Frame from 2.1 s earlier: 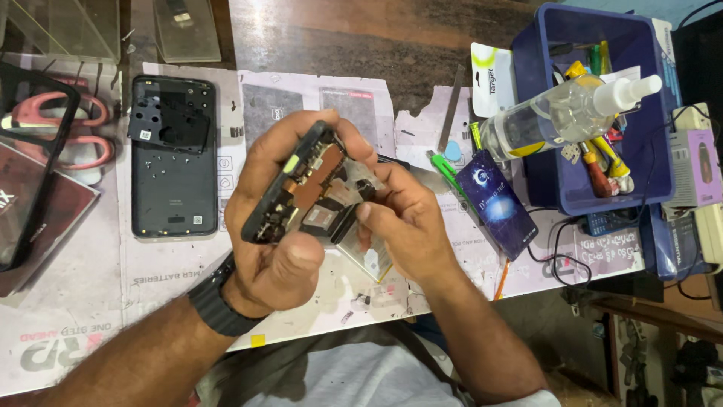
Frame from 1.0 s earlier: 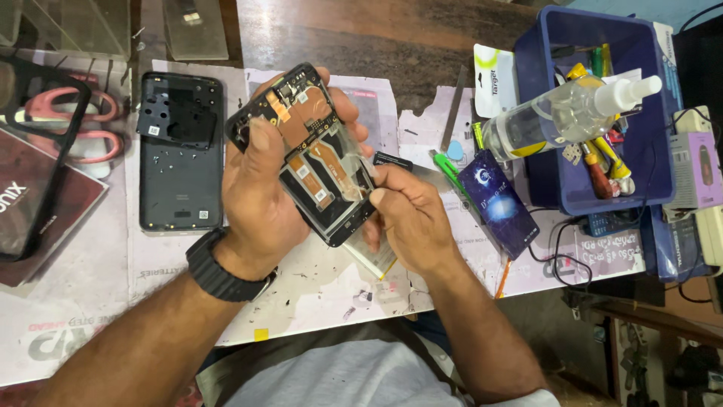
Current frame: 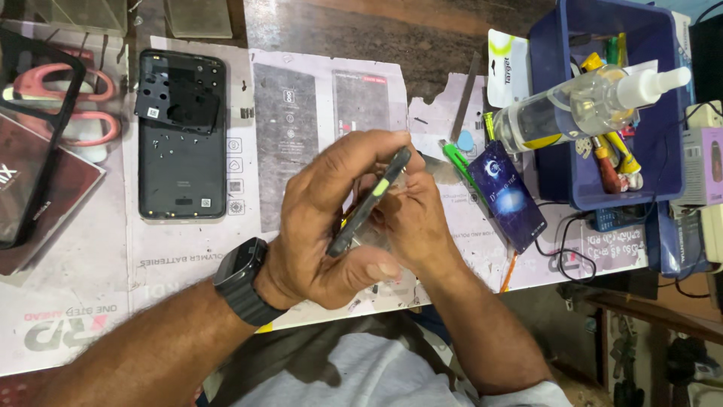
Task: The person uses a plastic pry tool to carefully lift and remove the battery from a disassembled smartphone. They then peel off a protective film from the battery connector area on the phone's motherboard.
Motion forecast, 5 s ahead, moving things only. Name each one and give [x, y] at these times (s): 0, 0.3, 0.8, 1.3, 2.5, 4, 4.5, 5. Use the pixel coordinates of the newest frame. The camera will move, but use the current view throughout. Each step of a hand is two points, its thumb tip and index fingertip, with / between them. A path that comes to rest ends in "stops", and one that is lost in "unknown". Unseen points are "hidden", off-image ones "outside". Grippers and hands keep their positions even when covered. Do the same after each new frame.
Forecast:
disassembled smartphone with exposed circuit board: [368, 203] [368, 198] [344, 157] [331, 120] [340, 136] [336, 141] [339, 145] [344, 141]
left hand: [387, 276]/[387, 141] [384, 266]/[385, 138] [346, 217]/[369, 96] [287, 104]/[366, 77] [281, 100]/[374, 86] [268, 93]/[374, 87] [258, 76]/[377, 87] [332, 145]/[379, 101]
right hand: [369, 176]/[365, 181] [368, 182]/[359, 184] [380, 183]/[360, 180] [367, 184]/[356, 176] [363, 195]/[372, 196] [367, 188]/[411, 196] [374, 185]/[384, 179] [376, 188]/[392, 185]

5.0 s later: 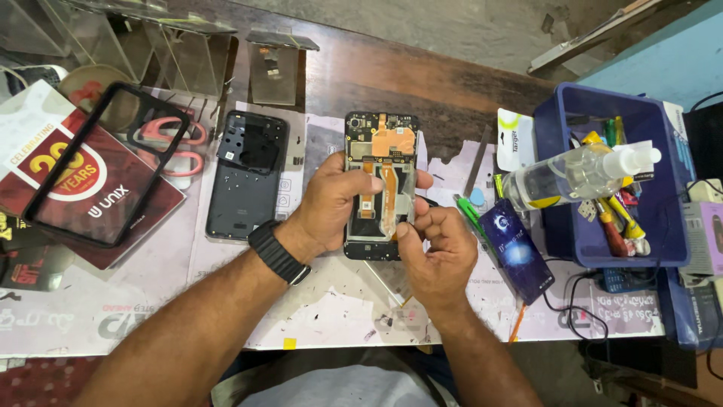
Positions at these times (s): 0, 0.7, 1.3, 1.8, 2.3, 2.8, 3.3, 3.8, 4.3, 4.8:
left hand: [373, 186]/[409, 157] [338, 142]/[415, 150] [371, 154]/[428, 161] [357, 149]/[414, 159] [355, 142]/[412, 157] [360, 139]/[417, 156] [351, 135]/[405, 139] [372, 156]/[419, 153] [379, 168]/[425, 158] [373, 156]/[420, 161]
right hand: [403, 226]/[416, 223] [406, 219]/[423, 210] [407, 195]/[414, 194] [404, 199]/[411, 203] [408, 197]/[414, 197] [400, 191]/[411, 194] [348, 231]/[366, 223] [366, 211]/[372, 214] [372, 212]/[375, 213] [378, 207]/[373, 214]

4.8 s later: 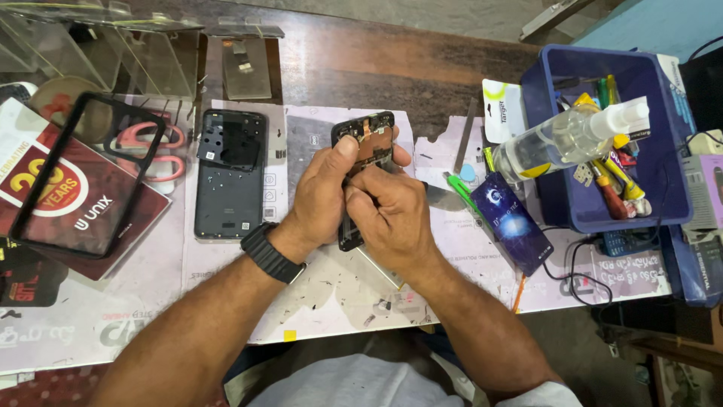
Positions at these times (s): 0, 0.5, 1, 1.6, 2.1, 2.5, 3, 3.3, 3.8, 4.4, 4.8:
disassembled smartphone with exposed circuit board: [363, 165] [365, 165] [360, 164] [361, 164] [361, 165] [358, 162] [354, 161] [346, 157] [341, 158] [343, 161] [361, 162]
left hand: [344, 138]/[396, 139] [342, 140]/[398, 142] [344, 140]/[392, 129] [352, 152]/[391, 127] [349, 147]/[396, 131] [344, 143]/[388, 123] [328, 133]/[380, 116] [313, 126]/[371, 110] [305, 123]/[364, 110] [309, 141]/[361, 99] [354, 128]/[395, 130]
right hand: [356, 190]/[353, 198] [359, 189]/[355, 197] [355, 187]/[354, 198] [355, 185]/[361, 187] [355, 189]/[355, 194] [355, 188]/[356, 200] [353, 188]/[354, 197] [350, 188]/[352, 197] [346, 190]/[349, 197] [360, 173]/[362, 186] [353, 176]/[360, 199]

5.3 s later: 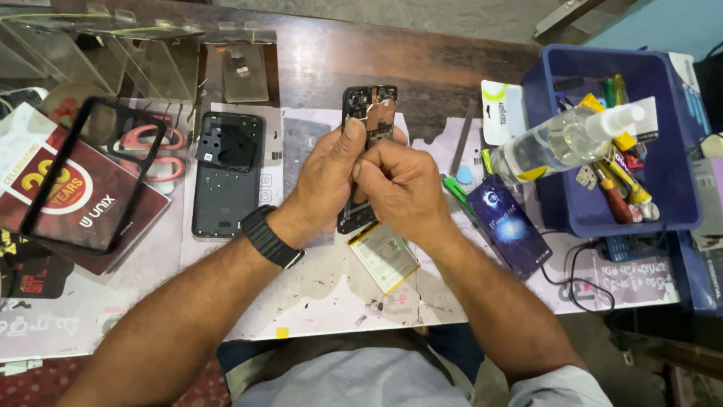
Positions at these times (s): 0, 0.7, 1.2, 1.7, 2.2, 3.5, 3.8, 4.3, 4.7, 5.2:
disassembled smartphone with exposed circuit board: [366, 153] [361, 145] [362, 148] [362, 148] [360, 143] [351, 129] [352, 137] [359, 141] stops
left hand: [350, 123]/[395, 117] [344, 112]/[392, 125] [346, 113]/[393, 132] [349, 111]/[394, 134] [360, 118]/[394, 128] [358, 125]/[381, 116] [353, 120]/[382, 117] [340, 125]/[387, 118] [364, 134]/[387, 128] [365, 139]/[380, 112]
right hand: [361, 165]/[361, 183] [355, 164]/[360, 179] [361, 167]/[363, 186] [363, 169]/[366, 189] [367, 161]/[365, 185] [351, 166]/[355, 177] [355, 164]/[361, 184] [348, 188]/[360, 197] [360, 171]/[357, 186] [355, 171]/[359, 180]

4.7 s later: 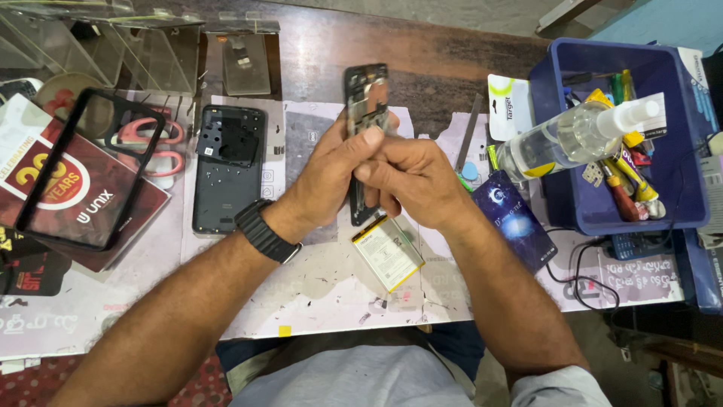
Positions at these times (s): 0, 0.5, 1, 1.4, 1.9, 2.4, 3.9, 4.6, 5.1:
left hand: [372, 130]/[395, 124] [372, 135]/[387, 108] [375, 134]/[387, 107] [360, 119]/[395, 127] [371, 131]/[391, 118] [365, 128]/[391, 118] [350, 105]/[396, 120] [352, 104]/[400, 121] [367, 124]/[395, 110]

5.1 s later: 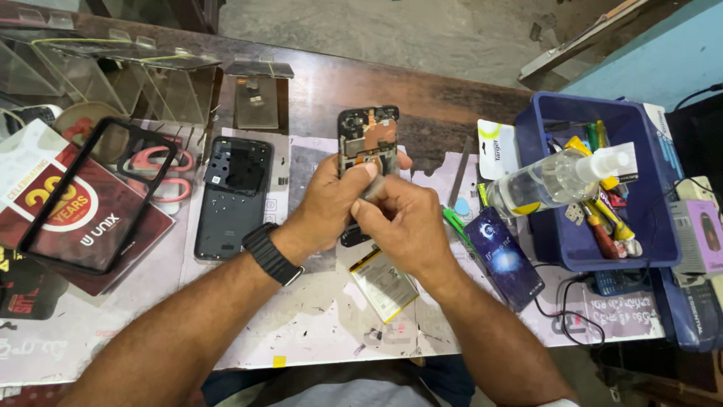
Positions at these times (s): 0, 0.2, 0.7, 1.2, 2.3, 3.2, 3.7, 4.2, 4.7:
left hand: [369, 165]/[396, 154] [377, 167]/[400, 167] [366, 160]/[395, 153] [361, 152]/[399, 161] [356, 150]/[395, 158] [351, 147]/[391, 152] [348, 143]/[391, 152] [364, 158]/[384, 144] [373, 174]/[394, 150]
right hand: [359, 205]/[368, 213] [365, 201]/[373, 202] [377, 190]/[379, 206] [376, 191]/[377, 207] [374, 193]/[376, 207] [374, 196]/[375, 206] [374, 197]/[376, 208] [372, 200]/[381, 195] [397, 171]/[401, 159]

